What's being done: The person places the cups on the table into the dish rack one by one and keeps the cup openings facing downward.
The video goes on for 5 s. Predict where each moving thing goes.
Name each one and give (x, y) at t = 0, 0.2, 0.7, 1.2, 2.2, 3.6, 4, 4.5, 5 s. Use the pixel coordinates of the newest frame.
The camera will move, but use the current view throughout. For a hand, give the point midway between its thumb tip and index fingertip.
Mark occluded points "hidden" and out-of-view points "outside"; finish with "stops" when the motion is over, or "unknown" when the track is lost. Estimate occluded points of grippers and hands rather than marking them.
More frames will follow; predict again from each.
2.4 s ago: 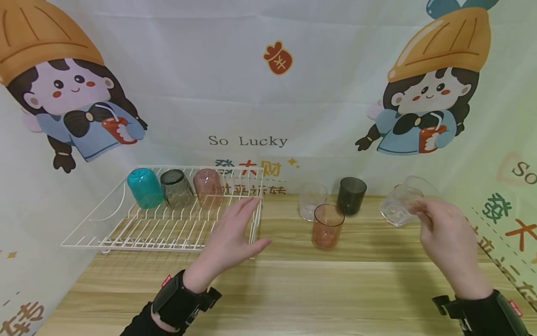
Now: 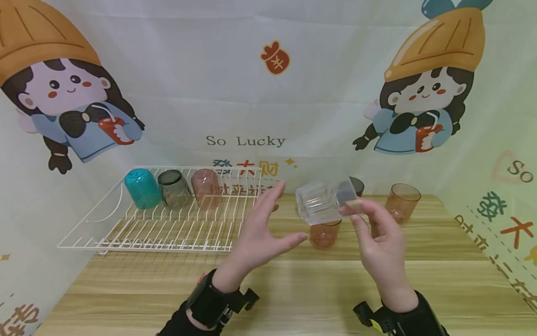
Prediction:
clear faceted glass: (325, 201) (322, 202) (317, 204) (313, 206) (303, 205) (270, 192) (261, 188) (247, 180) (238, 175)
left hand: (287, 204) (289, 205) (294, 206) (292, 207) (280, 204) (253, 189) (245, 184) (237, 175) (230, 166)
right hand: (337, 206) (335, 208) (328, 212) (325, 214) (325, 213) (327, 220) (327, 223) (328, 227) (331, 232)

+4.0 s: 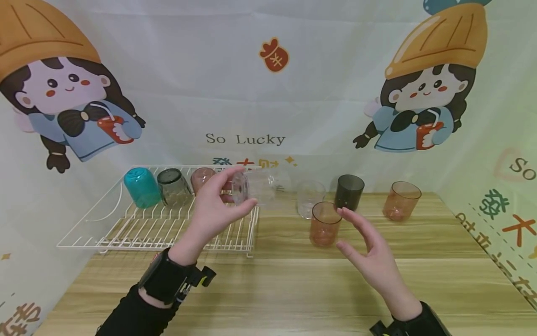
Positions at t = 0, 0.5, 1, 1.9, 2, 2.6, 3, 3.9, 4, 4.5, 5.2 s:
clear faceted glass: (261, 187) (247, 179) (238, 171) (239, 172) (240, 172) (241, 176) (242, 180) (244, 181) stops
left hand: (245, 183) (237, 174) (230, 165) (229, 164) (230, 166) (231, 170) (234, 172) (238, 178) (238, 181) (241, 179) (241, 177)
right hand: (328, 222) (328, 226) (332, 231) (335, 238) (336, 239) (339, 241) (342, 240) (343, 229) (341, 229) unknown

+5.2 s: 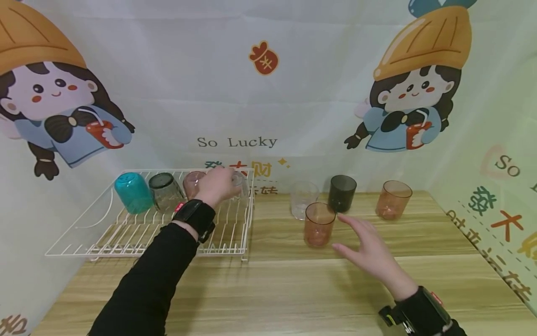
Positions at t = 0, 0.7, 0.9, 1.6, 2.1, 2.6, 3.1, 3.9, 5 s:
left hand: (234, 180) (234, 170) (234, 170) (240, 176) (248, 187) (251, 197) (256, 207) (268, 218) (280, 221)
right hand: (325, 225) (318, 218) (316, 219) (311, 219) (311, 220) (309, 221) (306, 221) (305, 222) (314, 219)

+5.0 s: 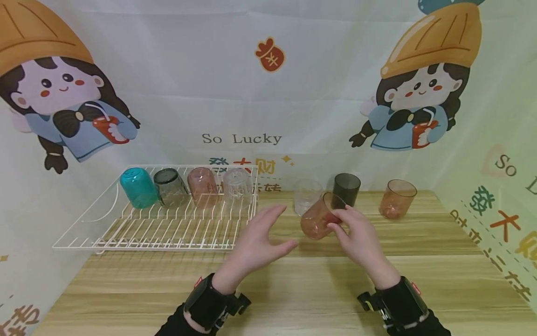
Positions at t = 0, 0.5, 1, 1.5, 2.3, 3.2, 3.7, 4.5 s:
tall pink translucent cup: (321, 217) (319, 210) (320, 204) (321, 200) (317, 203) (313, 205) (309, 206) (297, 203)
left hand: (283, 219) (286, 216) (286, 209) (288, 206) (287, 206) (287, 205) (284, 205) (274, 202)
right hand: (318, 216) (318, 215) (320, 210) (326, 205) (323, 210) (320, 211) (317, 213) (322, 210)

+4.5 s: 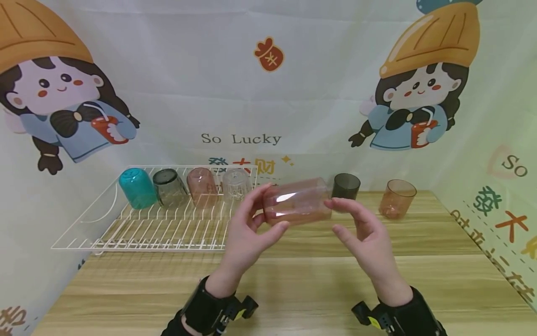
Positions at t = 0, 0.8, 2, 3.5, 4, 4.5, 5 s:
tall pink translucent cup: (297, 203) (275, 206) (241, 201) (184, 203) (162, 203) (146, 202) (134, 204)
left hand: (273, 202) (253, 205) (222, 199) (169, 199) (153, 197) (141, 194) (133, 194)
right hand: (321, 210) (340, 209) (360, 207) (375, 207) (382, 207) (386, 206) (393, 205)

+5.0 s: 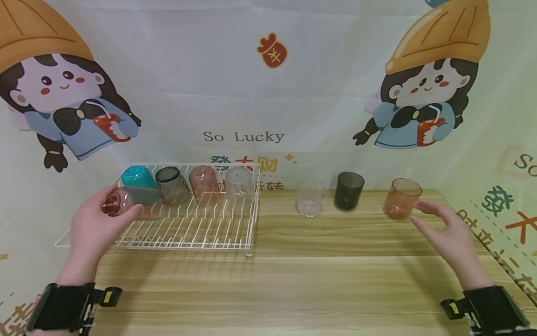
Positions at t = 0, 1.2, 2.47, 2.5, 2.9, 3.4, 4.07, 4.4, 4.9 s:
tall pink translucent cup: (136, 203) (119, 213) (117, 216) (117, 216) (115, 217) (108, 215) stops
left hand: (136, 193) (121, 196) (122, 203) (122, 204) (120, 204) (114, 196) (111, 191) (115, 190) (134, 192)
right hand: (398, 205) (402, 203) (397, 197) (397, 197) (392, 194) (392, 192) (392, 195) (389, 195) (387, 195)

